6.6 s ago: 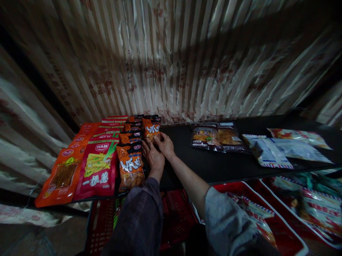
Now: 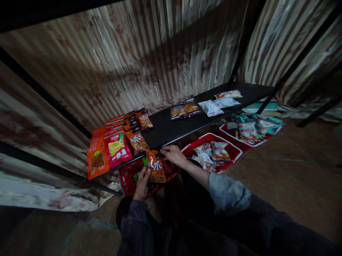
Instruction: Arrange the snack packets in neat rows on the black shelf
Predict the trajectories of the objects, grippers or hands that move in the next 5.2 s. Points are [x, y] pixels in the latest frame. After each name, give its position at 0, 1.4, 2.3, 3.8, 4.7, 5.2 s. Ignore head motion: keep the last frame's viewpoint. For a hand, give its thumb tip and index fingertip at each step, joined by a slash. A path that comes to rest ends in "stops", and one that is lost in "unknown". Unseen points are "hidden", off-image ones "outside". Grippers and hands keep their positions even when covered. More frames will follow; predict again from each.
orange and black snack packet: [156, 167] [147, 151] [150, 140] [147, 153] [152, 162] [148, 159]
left hand: [151, 169]/[152, 164] [142, 150]/[141, 150] [149, 154]/[148, 151] [143, 156]/[141, 150] [145, 164]/[144, 159] [140, 160]/[140, 156]
right hand: [161, 151]/[160, 155] [158, 163]/[158, 155] [158, 153]/[159, 145] [153, 151]/[149, 144] [148, 137]/[149, 142] [157, 142]/[149, 146]

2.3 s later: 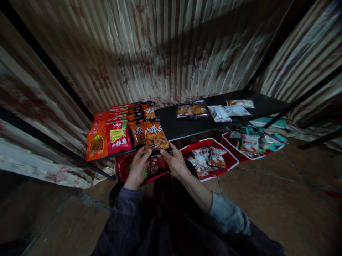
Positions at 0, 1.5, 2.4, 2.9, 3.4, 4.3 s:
orange and black snack packet: [155, 135] [149, 148] [153, 158] [150, 153] [154, 143] [151, 158]
left hand: [152, 149]/[151, 146] [145, 150]/[143, 144] [146, 158]/[145, 152] [142, 153]/[142, 149] [149, 145]/[142, 140] [148, 164]/[146, 153]
right hand: [161, 150]/[163, 142] [157, 147]/[153, 139] [154, 132]/[153, 137] [162, 139]/[152, 141] [158, 154]/[158, 137] [154, 134]/[151, 133]

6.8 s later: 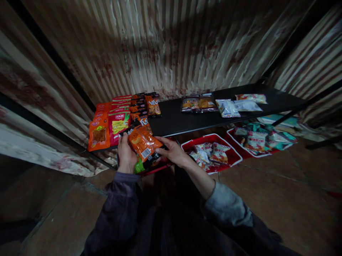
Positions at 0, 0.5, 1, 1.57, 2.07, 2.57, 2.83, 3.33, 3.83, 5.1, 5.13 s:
orange and black snack packet: [143, 141] [143, 141] [152, 142] [165, 132] [166, 134] [169, 133] [169, 127] [166, 117] [160, 111] [158, 112] [158, 112]
left hand: [127, 132]/[129, 133] [138, 136]/[129, 131] unknown
right hand: [155, 151]/[153, 138] [157, 148]/[155, 131] [151, 157]/[154, 133] [168, 140]/[166, 133] [172, 140]/[169, 137] [175, 146]/[174, 134] [174, 139]/[173, 129] [170, 127]/[171, 118] [164, 119]/[163, 111] [164, 121]/[163, 115] [164, 121]/[162, 115]

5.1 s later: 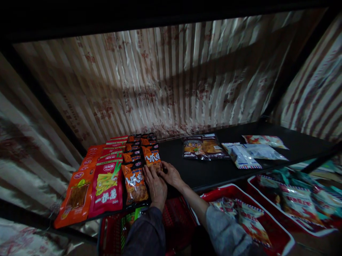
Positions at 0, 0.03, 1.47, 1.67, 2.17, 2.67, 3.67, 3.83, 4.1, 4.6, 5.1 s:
right hand: [160, 171]/[159, 163] [160, 171]/[159, 162] [152, 153]/[157, 145] [152, 154]/[157, 145] [151, 153]/[153, 145] [152, 154]/[152, 149] [153, 155]/[153, 152] stops

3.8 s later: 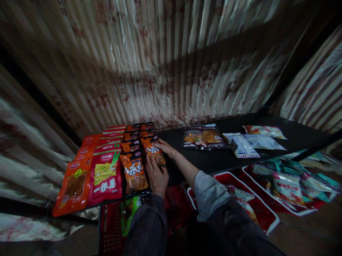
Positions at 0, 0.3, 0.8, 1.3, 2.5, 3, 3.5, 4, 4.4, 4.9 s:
right hand: [153, 145]/[153, 142] [153, 145]/[153, 141] [153, 145]/[154, 142] [154, 144]/[154, 141] [157, 138]/[156, 141] unknown

